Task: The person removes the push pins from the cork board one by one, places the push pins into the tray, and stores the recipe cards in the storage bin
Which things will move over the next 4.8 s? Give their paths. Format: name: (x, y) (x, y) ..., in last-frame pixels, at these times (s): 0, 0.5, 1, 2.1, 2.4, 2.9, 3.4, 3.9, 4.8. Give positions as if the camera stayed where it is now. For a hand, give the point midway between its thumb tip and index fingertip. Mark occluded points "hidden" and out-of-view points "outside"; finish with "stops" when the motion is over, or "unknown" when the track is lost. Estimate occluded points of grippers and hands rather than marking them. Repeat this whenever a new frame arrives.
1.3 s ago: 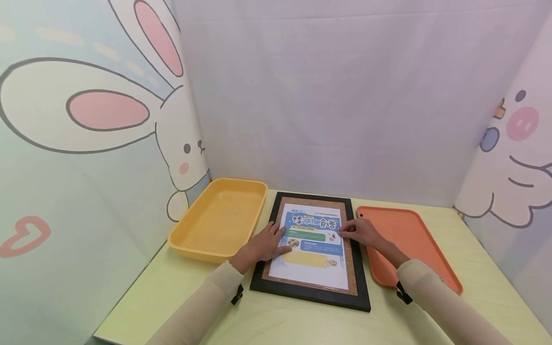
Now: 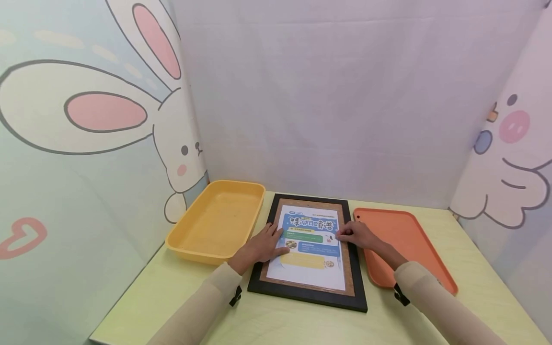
small push pin: (336, 235) (336, 234) (339, 232) (350, 227) (356, 226) (360, 224) stops
right hand: (339, 240) (340, 239) (343, 237) (353, 232) (359, 231) stops

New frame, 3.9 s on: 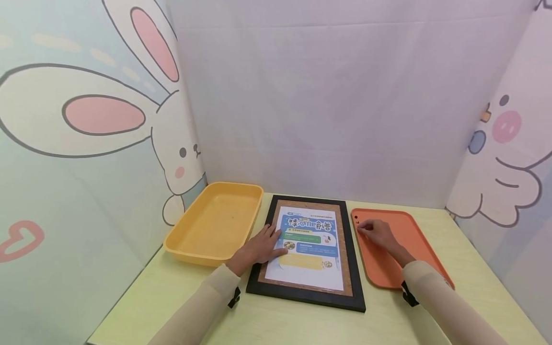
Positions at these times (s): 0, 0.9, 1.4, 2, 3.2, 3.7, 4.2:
colorful recipe card: (306, 247) (306, 247) (306, 247) (305, 248) (302, 231) (268, 206) (228, 210)
left hand: (284, 243) (284, 243) (281, 241) (280, 241) (272, 214) (235, 194) (199, 193)
right hand: (362, 232) (360, 231) (347, 237) (340, 241) (343, 238) (350, 234) (353, 235)

